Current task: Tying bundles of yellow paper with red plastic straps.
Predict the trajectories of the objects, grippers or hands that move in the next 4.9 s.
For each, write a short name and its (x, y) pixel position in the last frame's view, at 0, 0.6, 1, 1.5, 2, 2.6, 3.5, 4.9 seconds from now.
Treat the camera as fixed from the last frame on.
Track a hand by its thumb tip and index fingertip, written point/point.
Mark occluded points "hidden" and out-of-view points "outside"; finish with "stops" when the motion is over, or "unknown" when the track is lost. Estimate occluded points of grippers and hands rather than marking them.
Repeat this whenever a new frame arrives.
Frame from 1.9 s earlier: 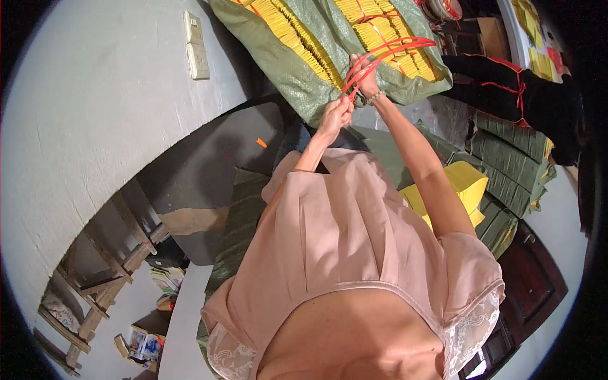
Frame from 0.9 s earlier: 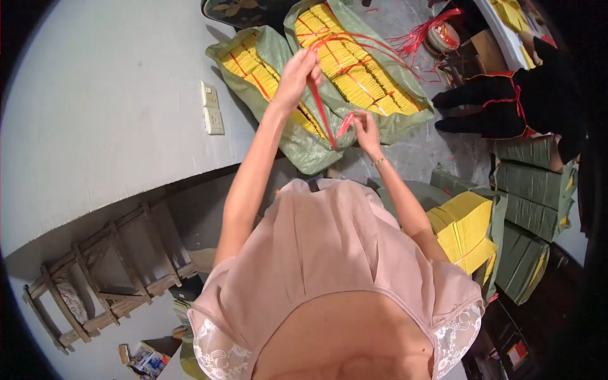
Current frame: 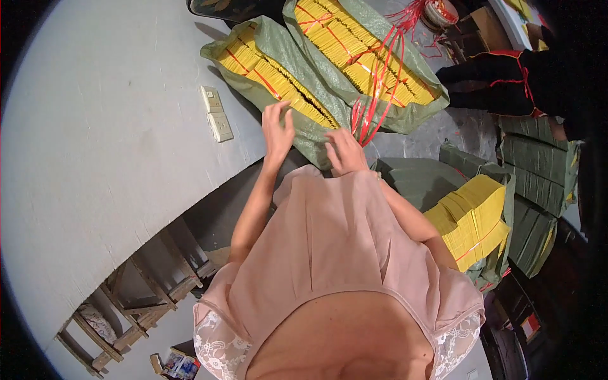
green woven sack of yellow paper: (277, 85) (275, 90) (276, 88) (287, 87) (293, 90) (292, 86) (283, 85) (305, 94)
left hand: (292, 112)/(292, 105) (306, 143)/(308, 138) (293, 129)/(301, 138) (298, 130)/(299, 114) (300, 120)/(299, 118) (308, 107)/(307, 107) (313, 104)/(310, 103) (319, 109)/(314, 93)
right hand: (330, 146)/(332, 135) (316, 126)/(324, 126) (315, 141)/(315, 134) (327, 111)/(339, 96) (332, 98)/(332, 92) (335, 103)/(334, 97) (331, 111)/(336, 104) (400, 146)/(406, 143)

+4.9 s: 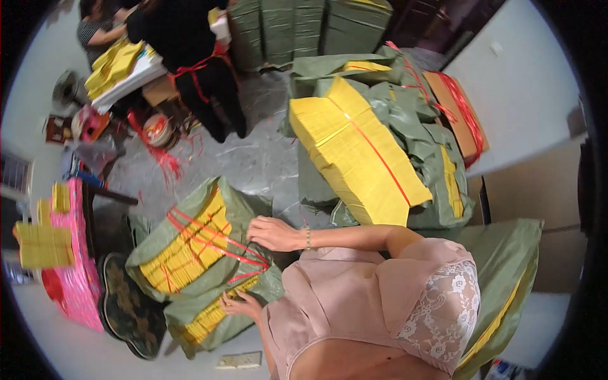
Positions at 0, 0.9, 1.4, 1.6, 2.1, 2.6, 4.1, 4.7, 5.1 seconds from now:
green woven sack of yellow paper: (220, 312) (244, 294) stops
knotted bunch of red plastic straps: (416, 81) (416, 81) (416, 81) (416, 81) (416, 81) (416, 81) (429, 91) (421, 95) (421, 94)
left hand: (238, 290)/(225, 293) (267, 281)/(250, 276) (256, 270)/(248, 263) (252, 263)/(245, 256) (259, 267)/(254, 260) (316, 170)/(297, 164) (381, 181)/(378, 163) (377, 187)/(371, 169) (379, 185)/(371, 170)
right hand: (257, 242)/(253, 237) (338, 190)/(338, 166) (337, 187)/(336, 167) (338, 186)/(335, 168) (336, 186)/(335, 165) (387, 173)/(403, 155) (428, 103)/(428, 99) (417, 106)/(420, 104) (416, 108)/(423, 100)

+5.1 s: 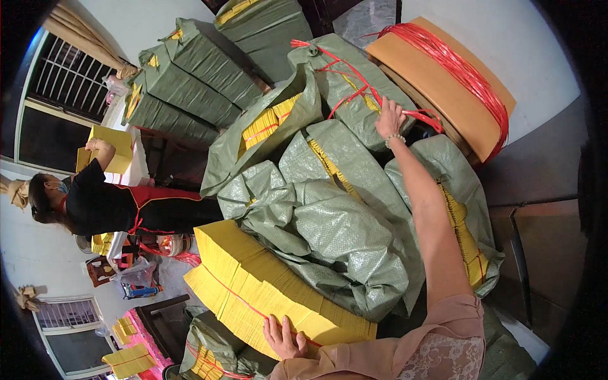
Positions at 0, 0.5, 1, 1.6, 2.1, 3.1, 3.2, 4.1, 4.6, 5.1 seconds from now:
left hand: (300, 334)/(286, 319) (301, 333)/(287, 319) (299, 332)/(286, 317) (309, 323)/(291, 307) stops
right hand: (379, 117)/(384, 97) (382, 116)/(381, 105) (380, 127)/(380, 110) (272, 324)/(265, 312) (275, 318)/(272, 312) stops

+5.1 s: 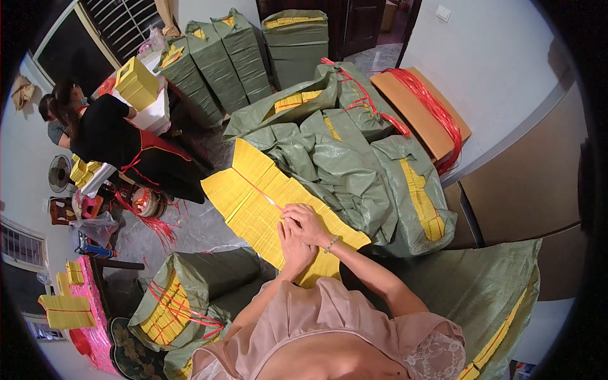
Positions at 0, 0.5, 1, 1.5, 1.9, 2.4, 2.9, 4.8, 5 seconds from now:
bunch of red plastic straps: (182, 311) (182, 311) (182, 311) (182, 311) (182, 311) (182, 311) (182, 311) (176, 325) (169, 337)
left hand: (314, 237)/(300, 217) (312, 236)/(300, 217) (312, 236)/(299, 217) (313, 236)/(300, 217) (313, 234)/(301, 217) (307, 234)/(303, 219) (226, 320)/(218, 313) (218, 337)/(214, 334) (196, 333)/(191, 328)

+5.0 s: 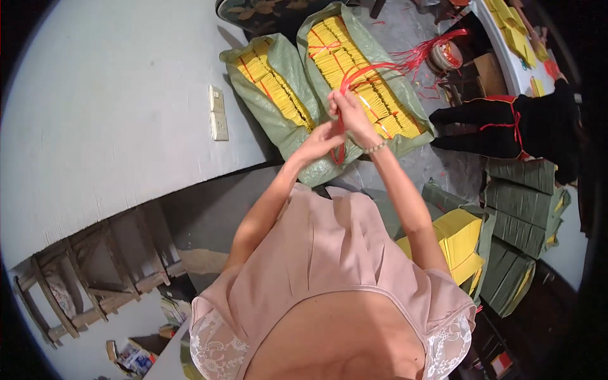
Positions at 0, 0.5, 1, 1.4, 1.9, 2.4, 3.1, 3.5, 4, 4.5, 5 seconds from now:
bunch of red plastic straps: (344, 90) (283, 96) (265, 115) (277, 121) (284, 118) (284, 115) (284, 109) (285, 108) (287, 110) (287, 112) (284, 116)
left hand: (345, 137)/(348, 123) (283, 99)/(290, 104) (266, 131)/(266, 136) (277, 142)/(284, 143) (280, 142)/(287, 142) (278, 138)/(287, 142) (279, 130)/(286, 133) (278, 129)/(286, 133) (278, 132)/(288, 139) (276, 131)/(287, 138) (273, 137)/(278, 145)
right hand: (335, 92)/(328, 101) (325, 115)/(321, 119) (310, 142)/(315, 131) (300, 137)/(309, 131) (300, 134)/(309, 133) (296, 135)/(304, 138) (327, 111)/(331, 106) (310, 123)/(319, 122) (298, 132)/(301, 133) (293, 135)/(295, 136) (291, 143)/(292, 143)

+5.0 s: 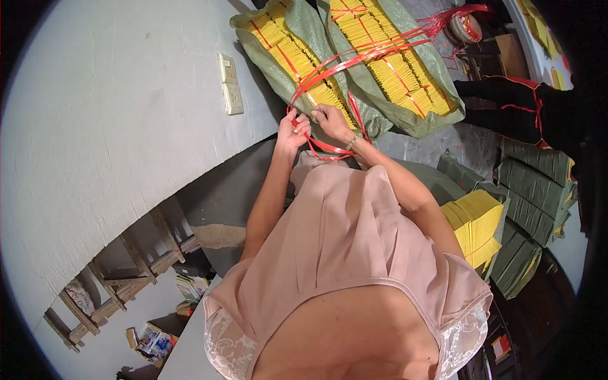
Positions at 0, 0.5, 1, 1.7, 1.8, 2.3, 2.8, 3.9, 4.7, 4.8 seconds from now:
bunch of red plastic straps: (306, 84) (309, 83) (305, 83) (306, 87) (305, 87) (308, 88) (314, 88) (308, 93) (305, 99) (305, 99)
left hand: (293, 107)/(300, 115) (303, 102)/(313, 109) (295, 101)/(306, 107) (300, 103)/(301, 108) (300, 102)/(301, 108) (291, 105)/(292, 108) (303, 108)/(302, 109) (309, 105)/(311, 108) (307, 109)/(300, 112) (307, 109)/(300, 112)
right hand: (315, 113)/(315, 113) (318, 107)/(324, 106) (306, 110)/(309, 102) (304, 107)/(308, 108) (303, 108)/(311, 108) (307, 107)/(309, 105) (308, 107)/(310, 109) (313, 128)/(311, 111) (313, 109)/(315, 109) (314, 109)/(316, 109)

